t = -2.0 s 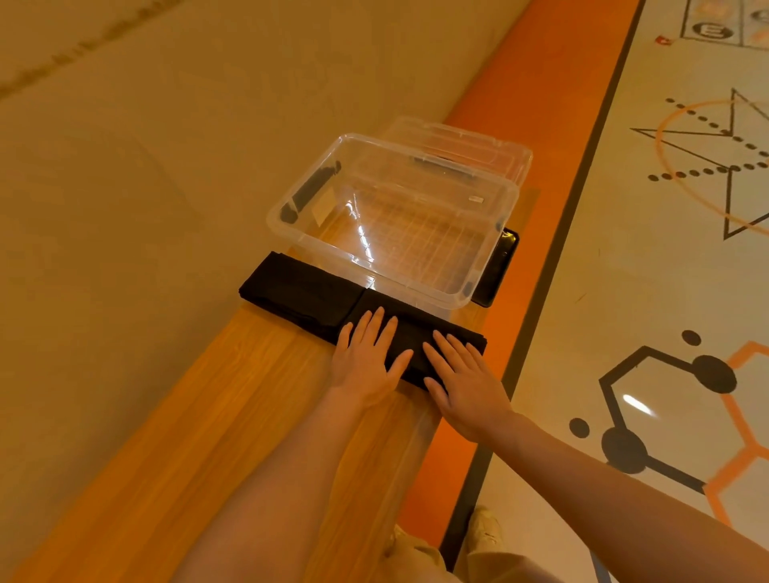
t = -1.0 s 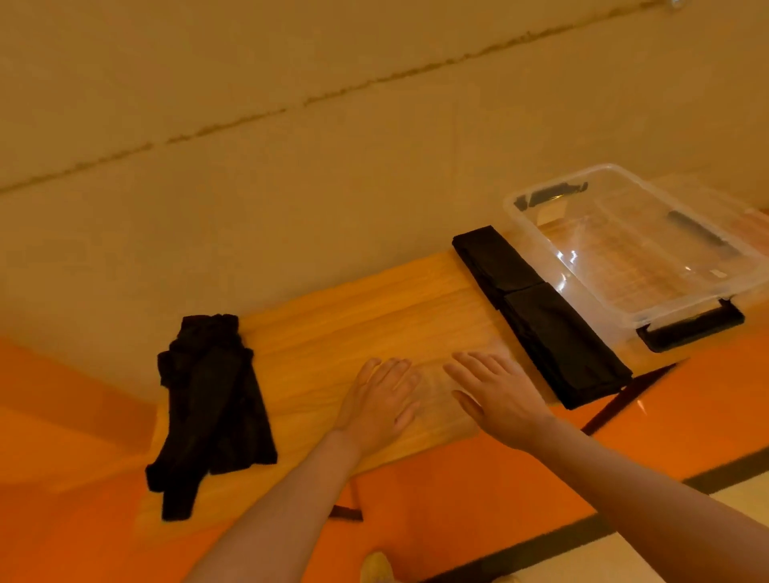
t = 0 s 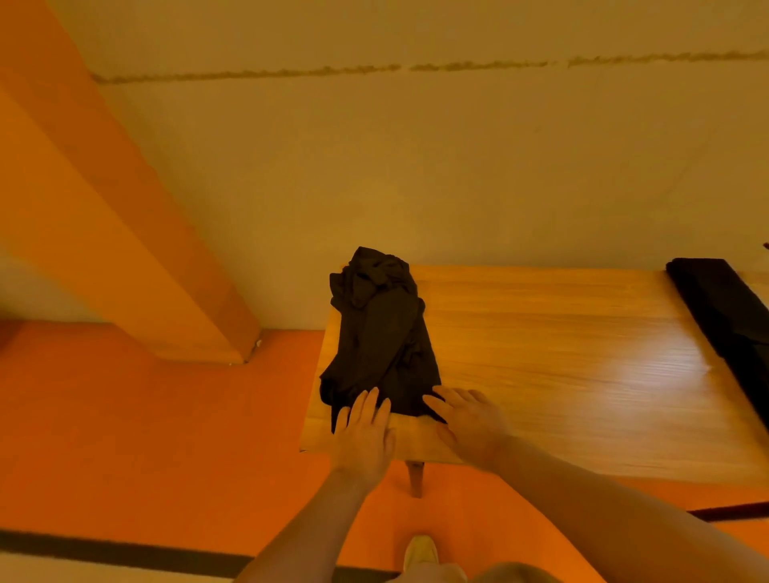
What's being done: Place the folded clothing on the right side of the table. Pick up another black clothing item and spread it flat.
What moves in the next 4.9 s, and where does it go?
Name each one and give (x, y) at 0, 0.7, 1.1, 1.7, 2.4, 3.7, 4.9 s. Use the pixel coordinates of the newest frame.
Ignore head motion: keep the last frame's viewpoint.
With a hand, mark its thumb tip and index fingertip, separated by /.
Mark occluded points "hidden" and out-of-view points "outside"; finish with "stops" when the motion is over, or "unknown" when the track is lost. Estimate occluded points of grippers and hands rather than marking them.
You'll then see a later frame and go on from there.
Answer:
black sleeveless top: (379, 331) (382, 335) (386, 344) (401, 329) (395, 338) (405, 338) (393, 352)
left hand: (394, 429)/(388, 399) (347, 378)/(347, 371) (402, 340)/(401, 331) (376, 308)/(382, 301) (378, 302)/(387, 290) (408, 341)/(402, 306) (378, 324)/(385, 328)
right hand: (434, 416)/(422, 386) (446, 410)/(443, 404) (398, 360)/(399, 320) (452, 310)/(436, 296) (417, 341)/(409, 339) (416, 314)/(401, 311) (423, 312)/(414, 308)

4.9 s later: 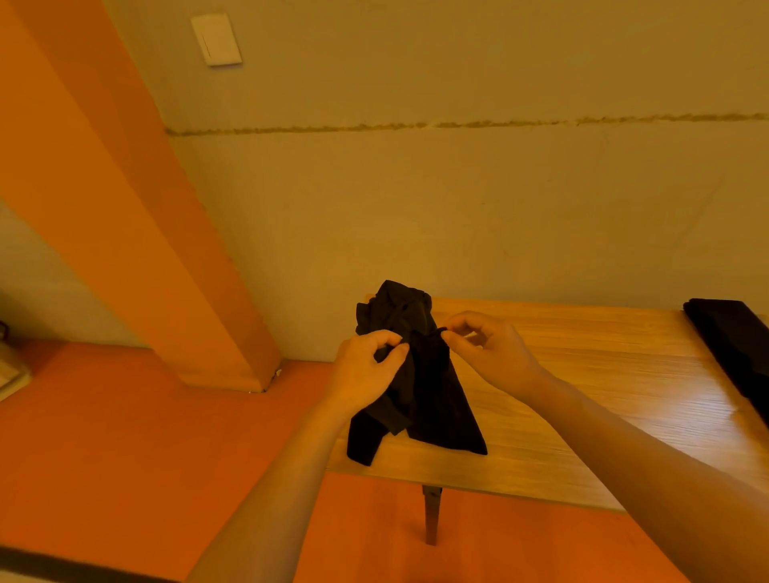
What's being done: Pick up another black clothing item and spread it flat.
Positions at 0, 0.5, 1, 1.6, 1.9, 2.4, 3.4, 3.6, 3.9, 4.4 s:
black sleeveless top: (415, 373) (411, 378) (404, 371) (493, 189) (592, 127) (645, 121) (627, 279) (628, 317) (622, 390) (612, 417)
left hand: (403, 343)/(409, 347) (393, 342)/(404, 333) (399, 317)/(399, 312) (527, 55)/(521, 55) outside outside (496, 267)/(506, 262) (491, 339)/(500, 332) (484, 443)/(492, 436) (473, 504)/(480, 502)
right hand: (445, 333)/(436, 329) (426, 343)/(423, 341) (410, 328)/(411, 324) (526, 73)/(526, 72) outside outside outside outside outside outside

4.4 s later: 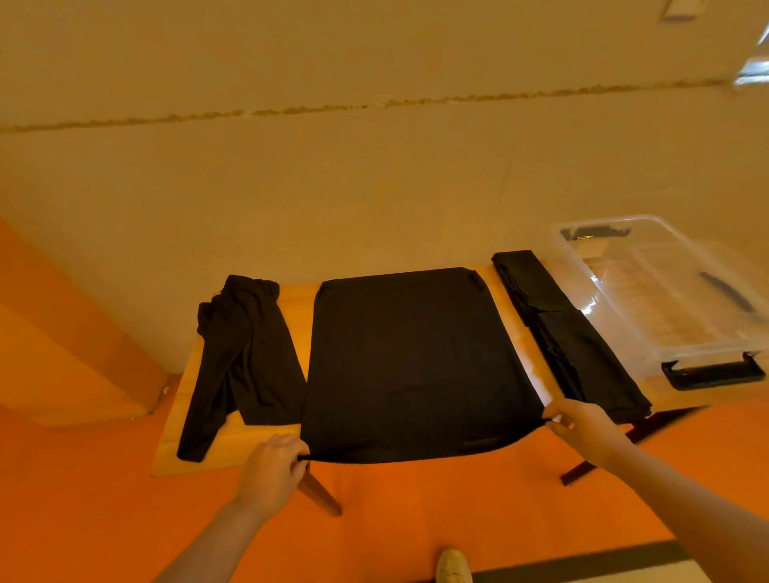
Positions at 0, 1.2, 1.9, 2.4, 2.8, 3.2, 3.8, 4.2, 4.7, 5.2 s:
black sleeveless top: (415, 364) (411, 369) (412, 358) (418, 359) (416, 357) (417, 355) (418, 363) (413, 368) (415, 351) (416, 336)
left hand: (303, 469)/(307, 465) (349, 296)/(336, 283) (352, 289)/(335, 278) (362, 302)/(353, 288) (364, 389)/(358, 373) (313, 489)/(328, 434) (320, 463)/(322, 456) (302, 473)/(310, 457) (292, 400)/(289, 394) (307, 339)/(309, 333)
right hand: (552, 430)/(543, 419) (450, 288)/(453, 273) (457, 278)/(471, 264) (453, 283)/(457, 267) (464, 354)/(455, 338) (529, 460)/(508, 406) (547, 464)/(535, 437) (565, 456)/(553, 436) (576, 371)/(561, 369) (547, 307)/(531, 316)

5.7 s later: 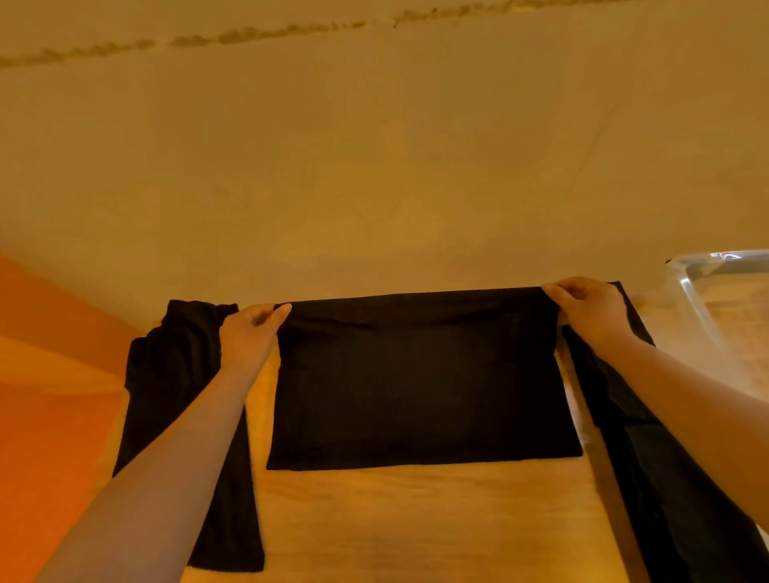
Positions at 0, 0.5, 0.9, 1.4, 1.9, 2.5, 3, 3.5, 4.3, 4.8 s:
black sleeveless top: (421, 379) (419, 384) (420, 391) (428, 470) (431, 479) (430, 479) (430, 479) (430, 479) (433, 479) (427, 481)
left hand: (287, 304)/(289, 310) (356, 368)/(344, 338) (331, 423)/(309, 389) (337, 570)/(312, 520) (353, 529)/(338, 466) (370, 386)/(344, 349) (376, 382)/(356, 346) (325, 427)/(320, 407) (291, 420)/(286, 420) (281, 416)/(274, 408)
right hand: (547, 283)/(545, 291) (482, 343)/(483, 316) (486, 415)/(488, 378) (524, 564)/(525, 506) (497, 527)/(494, 465) (473, 407)/(478, 371) (470, 372)/(480, 335) (533, 432)/(519, 398) (549, 427)/(541, 410) (554, 423)/(552, 417)

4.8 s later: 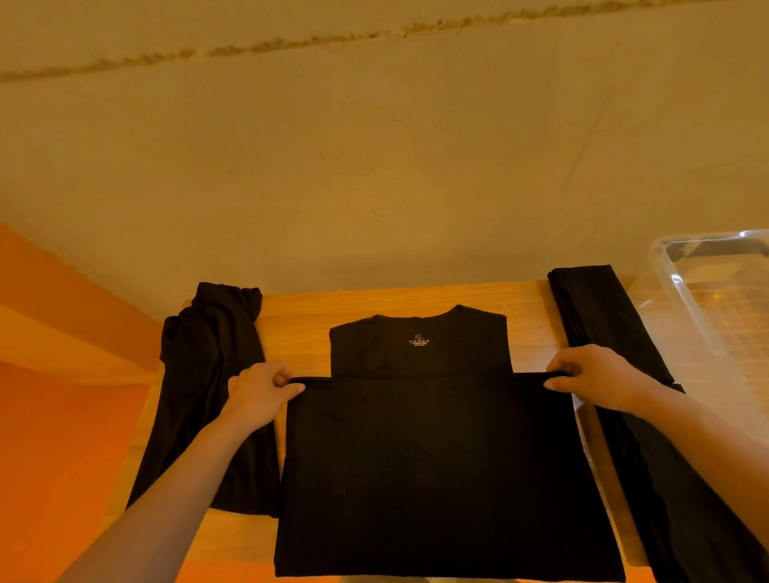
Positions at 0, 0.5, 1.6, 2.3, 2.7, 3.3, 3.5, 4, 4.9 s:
black sleeveless top: (433, 445) (428, 405) (433, 405) (433, 405) (433, 405) (433, 405) (433, 405) (433, 405) (434, 434)
left hand: (302, 381)/(295, 374) (292, 304)/(285, 302) (358, 322)/(339, 295) (339, 381)/(315, 354) (410, 454)/(393, 414) (337, 498)/(312, 457) (346, 541)/(320, 485) (322, 557)/(313, 511) outside/(295, 581)
right hand: (547, 386)/(546, 380) (534, 278)/(530, 276) (484, 309)/(500, 282) (500, 359)/(519, 329) (467, 449)/(473, 407) (526, 471)/(530, 431) (520, 514)/(516, 466) (523, 553)/(527, 488) outside/(538, 536)

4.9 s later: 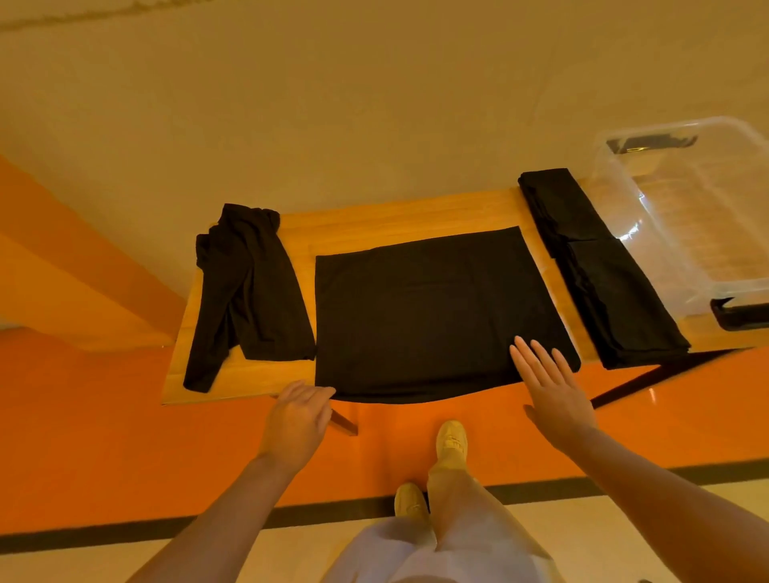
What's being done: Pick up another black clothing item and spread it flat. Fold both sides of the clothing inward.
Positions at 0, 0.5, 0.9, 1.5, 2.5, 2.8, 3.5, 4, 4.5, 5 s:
black sleeveless top: (433, 319) (434, 305) (440, 300) (437, 305) (432, 297) (431, 280) (430, 262) (429, 264) (430, 265) (432, 273)
left hand: (328, 412)/(334, 394) (332, 387)/(342, 368) (324, 369)/(331, 356) (314, 366)/(316, 357) (297, 287)/(299, 278) (312, 222)/(308, 221) (427, 219)/(426, 214) (426, 234)/(428, 227) (417, 235)/(444, 242) (417, 241)/(424, 241)
right hand: (537, 423)/(518, 355) (520, 364)/(514, 306) (564, 380)/(528, 329) (579, 372)/(564, 352) (580, 270)/(568, 270) (557, 211)/(551, 210) (448, 222)/(444, 216) (433, 245)/(431, 229) (432, 253)/(428, 245) (460, 239)/(450, 239)

